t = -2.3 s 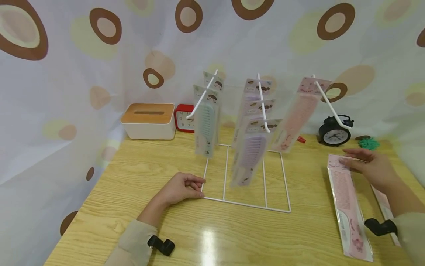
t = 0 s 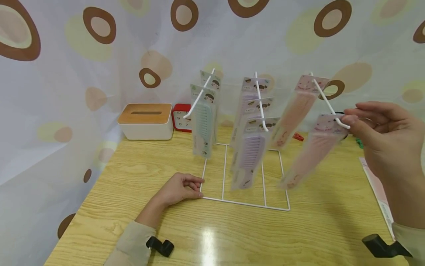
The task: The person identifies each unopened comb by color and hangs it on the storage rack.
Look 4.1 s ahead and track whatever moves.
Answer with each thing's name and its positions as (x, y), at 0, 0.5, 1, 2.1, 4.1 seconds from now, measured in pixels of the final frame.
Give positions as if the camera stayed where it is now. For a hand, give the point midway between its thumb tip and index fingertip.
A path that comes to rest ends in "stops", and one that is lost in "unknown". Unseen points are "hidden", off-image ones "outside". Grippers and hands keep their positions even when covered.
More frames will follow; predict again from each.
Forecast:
packaged pink comb: (312, 154) (301, 135) (297, 126) stops
packaged pink comb: (381, 196) (381, 196) (381, 196) (381, 196) (371, 197)
right hand: (350, 113) (333, 101) (329, 99) (369, 158) (376, 133)

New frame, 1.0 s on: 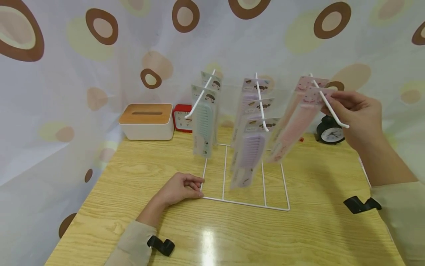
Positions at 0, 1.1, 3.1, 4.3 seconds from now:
packaged pink comb: (380, 193) (380, 193) (370, 194) hidden
right hand: (328, 100) (368, 159) (375, 133) unknown

